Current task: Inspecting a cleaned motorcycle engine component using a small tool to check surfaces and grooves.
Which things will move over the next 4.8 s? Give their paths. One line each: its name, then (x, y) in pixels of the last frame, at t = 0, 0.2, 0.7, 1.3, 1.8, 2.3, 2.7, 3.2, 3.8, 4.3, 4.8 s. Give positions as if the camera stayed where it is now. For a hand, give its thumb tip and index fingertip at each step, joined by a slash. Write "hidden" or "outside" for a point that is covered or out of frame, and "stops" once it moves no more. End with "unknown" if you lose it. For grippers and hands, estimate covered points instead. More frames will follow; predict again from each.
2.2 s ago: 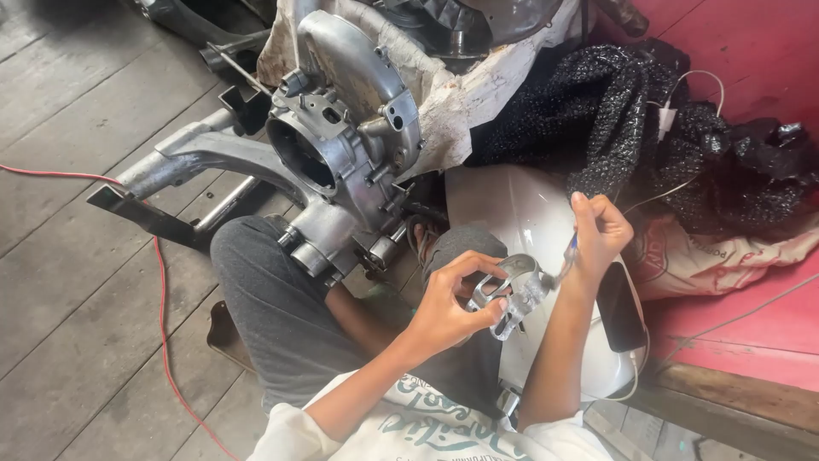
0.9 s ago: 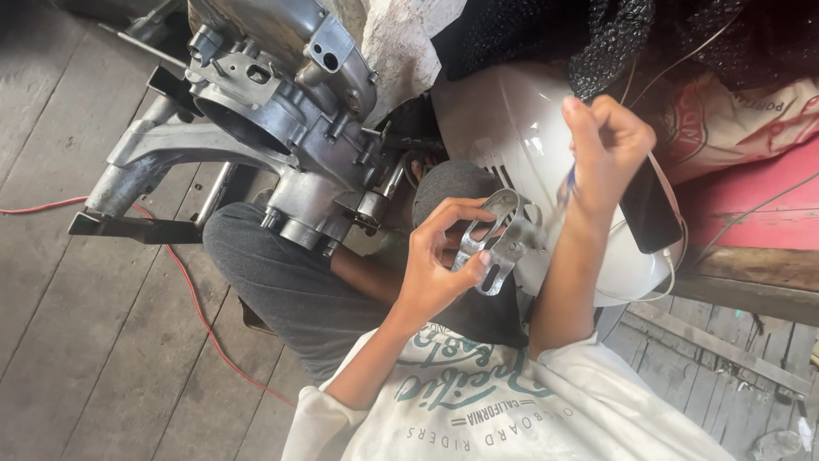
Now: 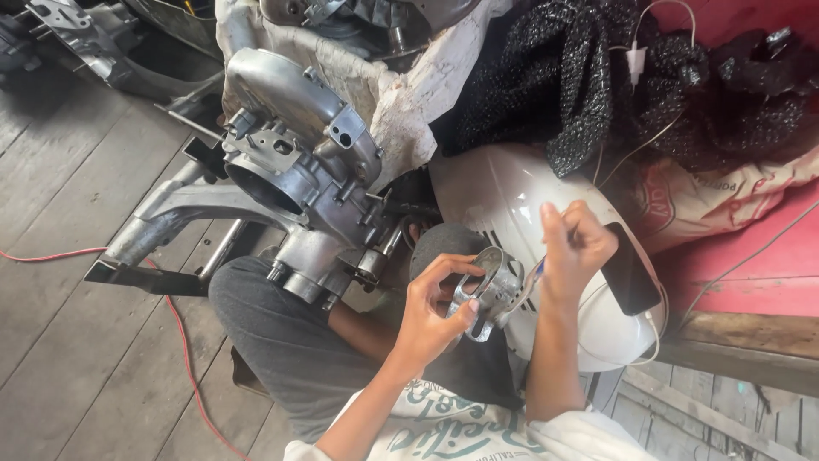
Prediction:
blue-handled toothbrush: (534, 275) (556, 264) (552, 276) (555, 276) (547, 279) (540, 276) (572, 268) (571, 252) (564, 247) (559, 247) (566, 247)
right hand: (546, 204)/(551, 247) (589, 197)/(581, 239) (584, 215)/(575, 258) (597, 218)/(584, 262) (588, 220)/(576, 264) (565, 223)/(567, 261) (604, 214)/(600, 248) (597, 192)/(593, 236) (582, 187)/(581, 228) (578, 173)/(577, 216) (589, 179)/(583, 224)

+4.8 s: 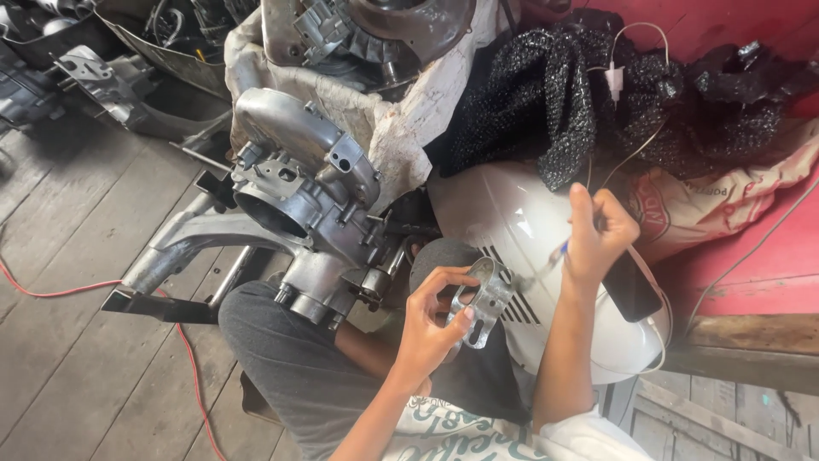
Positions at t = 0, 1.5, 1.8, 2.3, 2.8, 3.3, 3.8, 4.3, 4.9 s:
blue-handled toothbrush: (559, 252) (539, 285) (548, 291) (566, 273) (563, 265) (550, 270) (555, 282) (529, 296) (523, 286)
left hand: (479, 313)/(478, 285) (472, 319)/(474, 296) (463, 316)/(466, 292) (467, 316)/(468, 289) (470, 320)/(469, 291) (470, 325)/(472, 297) (481, 325)/(482, 296) (479, 328)/(480, 297) (468, 324)/(470, 292)
right hand: (576, 187)/(574, 229) (562, 224)/(569, 258) (568, 232)/(566, 257) (578, 207)/(580, 248) (566, 196)/(569, 233) (568, 212)/(559, 224) (580, 226)/(572, 247) (547, 235)/(551, 272) (534, 226)/(541, 258)

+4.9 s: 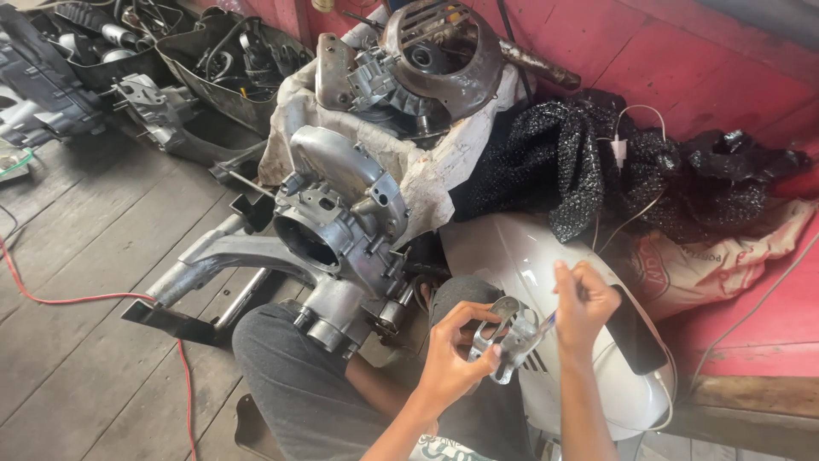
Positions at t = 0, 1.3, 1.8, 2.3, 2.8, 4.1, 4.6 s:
blue-handled toothbrush: (546, 324) (559, 289) (546, 307) (527, 312) (543, 289) (554, 318) (544, 328)
right hand: (559, 269)/(566, 300) (572, 238)/(579, 270) (548, 251)/(563, 276) (513, 257)/(534, 278) (533, 233)/(549, 259) (568, 268)/(578, 290) (557, 275)/(569, 304)

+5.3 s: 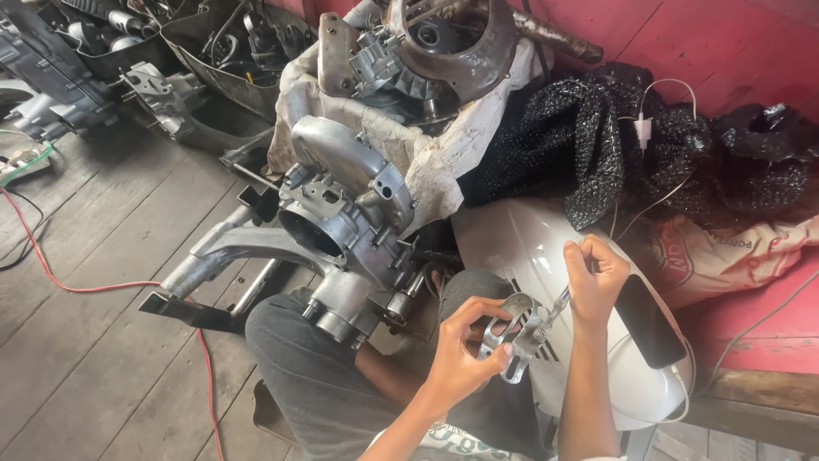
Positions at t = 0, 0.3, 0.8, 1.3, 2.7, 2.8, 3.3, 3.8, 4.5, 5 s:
blue-handled toothbrush: (562, 301) (554, 293) (559, 307) (549, 292) (528, 293) (529, 288) (552, 308) (552, 301) (552, 301) (569, 308)
right hand: (570, 248)/(581, 274) (552, 246)/(564, 270) (574, 253)/(585, 284) (546, 246)/(559, 271) (517, 261)/(530, 281) (518, 257)/(531, 274) (547, 264)/(561, 288) (537, 257)/(546, 272) (552, 255)/(562, 282) (572, 261)/(581, 289)

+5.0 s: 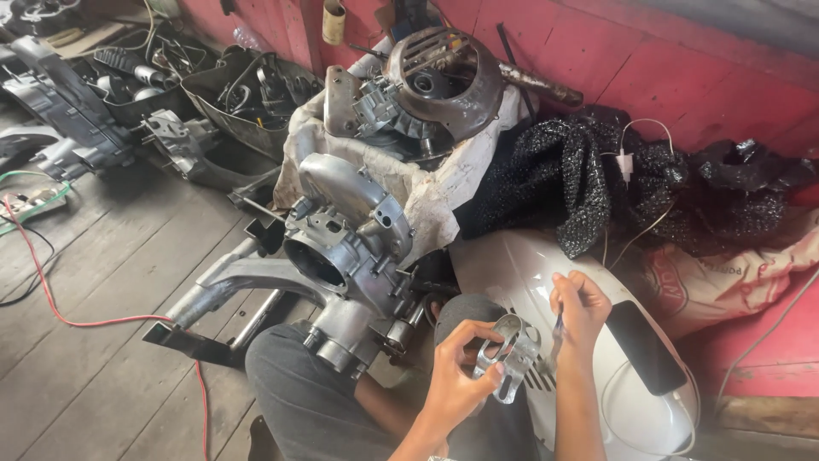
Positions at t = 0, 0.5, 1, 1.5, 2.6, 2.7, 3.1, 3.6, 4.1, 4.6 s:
blue-handled toothbrush: (558, 325) (543, 306) (544, 313) (544, 316) (534, 318) (534, 318) (522, 315) (535, 313) (534, 315) (533, 320)
right hand: (559, 280)/(568, 307) (548, 265)/(551, 277) (547, 271)/(553, 287) (550, 271)/(560, 297) (526, 276)/(538, 298) (524, 273)/(537, 295) (509, 277)/(522, 296) (525, 267)/(534, 285) (519, 267)/(533, 286) (542, 272)/(515, 297)

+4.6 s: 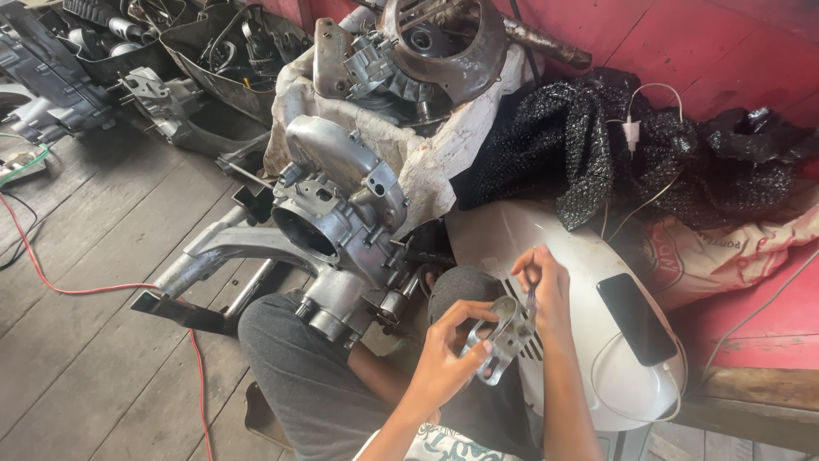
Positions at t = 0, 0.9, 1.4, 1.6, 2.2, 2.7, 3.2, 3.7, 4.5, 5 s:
slotted silver metal bracket: (500, 338) (440, 338) (435, 337) (434, 340) (428, 344) (427, 348) (422, 347) (414, 346) (401, 345) (400, 345)
blue-handled toothbrush: (531, 298) (478, 346) (499, 357) (472, 343) (477, 338) (481, 332) (501, 341) (480, 343) (453, 354) (474, 364)
left hand: (491, 347)/(497, 324) (428, 342)/(441, 313) (421, 342)/(435, 324) (421, 344)/(432, 329) (416, 341)/(428, 332) (415, 342)/(431, 334) (408, 340)/(424, 332) (398, 338)/(415, 323) (384, 338)/(401, 324) (382, 339)/(398, 316)
right hand: (543, 249)/(514, 275) (491, 360)/(481, 345) (502, 357)/(494, 347) (481, 354)/(477, 342) (486, 348)/(481, 336) (487, 347)/(482, 336) (502, 352)/(492, 339) (485, 355)/(479, 346) (466, 365)/(465, 355) (479, 369)/(472, 359)

